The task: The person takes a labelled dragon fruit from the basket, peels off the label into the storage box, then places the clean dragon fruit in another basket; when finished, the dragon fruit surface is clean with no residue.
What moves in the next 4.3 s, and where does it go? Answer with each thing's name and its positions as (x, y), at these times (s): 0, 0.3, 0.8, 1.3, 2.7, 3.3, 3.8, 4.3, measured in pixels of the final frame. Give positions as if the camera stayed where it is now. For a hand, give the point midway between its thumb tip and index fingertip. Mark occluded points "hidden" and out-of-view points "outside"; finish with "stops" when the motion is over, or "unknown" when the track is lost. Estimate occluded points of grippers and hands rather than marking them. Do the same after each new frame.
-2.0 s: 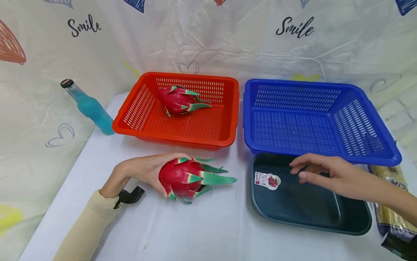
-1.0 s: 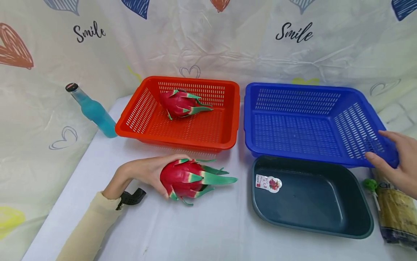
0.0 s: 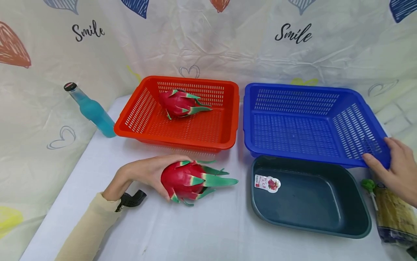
red dragon fruit with long green tip: (186, 181) (188, 186) (188, 187) (188, 186) (200, 178) (239, 137) (261, 112) (280, 104)
left hand: (188, 181) (189, 185) (186, 186) (186, 185) (198, 178) (237, 135) (261, 110) (282, 102)

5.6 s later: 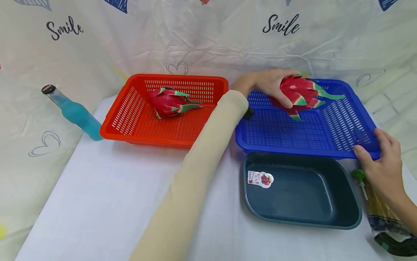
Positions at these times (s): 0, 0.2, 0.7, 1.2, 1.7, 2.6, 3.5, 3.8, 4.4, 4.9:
red dragon fruit with long green tip: (297, 94) (302, 94) (298, 102) (291, 106) (289, 108) (288, 109) stops
left hand: (303, 90) (306, 89) (301, 98) (296, 102) (292, 104) (292, 105) (295, 96) (285, 94) (238, 102) (198, 113)

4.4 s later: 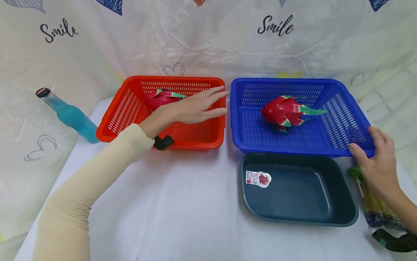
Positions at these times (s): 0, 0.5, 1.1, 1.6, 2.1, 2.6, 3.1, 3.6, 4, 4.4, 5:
left hand: (234, 102) (194, 114) (135, 108) (121, 112) (120, 115) stops
right hand: (371, 136) (371, 136) (371, 135) (371, 135) (371, 136) (375, 130) (359, 114) (313, 103) (284, 73) (252, 60) (205, 43)

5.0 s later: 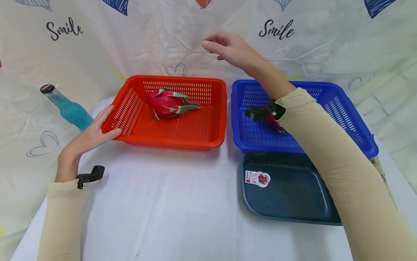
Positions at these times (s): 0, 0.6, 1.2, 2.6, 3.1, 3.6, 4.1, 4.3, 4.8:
right hand: (209, 44) (177, 73) (173, 82) (174, 104) (170, 101) (169, 94) (173, 93) (173, 92) (169, 96)

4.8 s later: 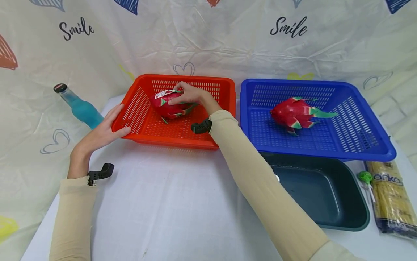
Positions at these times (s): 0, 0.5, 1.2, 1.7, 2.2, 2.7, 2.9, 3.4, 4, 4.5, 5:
red dragon fruit with white label: (171, 104) (171, 105) (169, 106) (165, 104) (164, 92) (159, 88) (160, 91) (178, 118) (189, 162) (192, 173) (194, 180)
right hand: (177, 96) (177, 99) (174, 100) (170, 100) (169, 88) (166, 83) (169, 87) (190, 114) (204, 156) (205, 168) (204, 177)

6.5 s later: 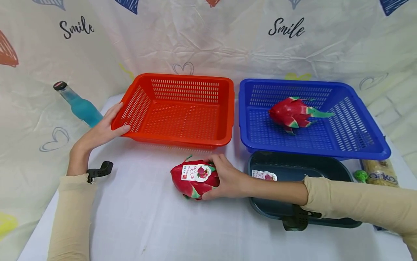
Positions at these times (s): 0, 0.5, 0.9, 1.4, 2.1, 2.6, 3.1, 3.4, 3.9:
left hand: (132, 114) (132, 114) (131, 114) (157, 132) (198, 172) (199, 175) stops

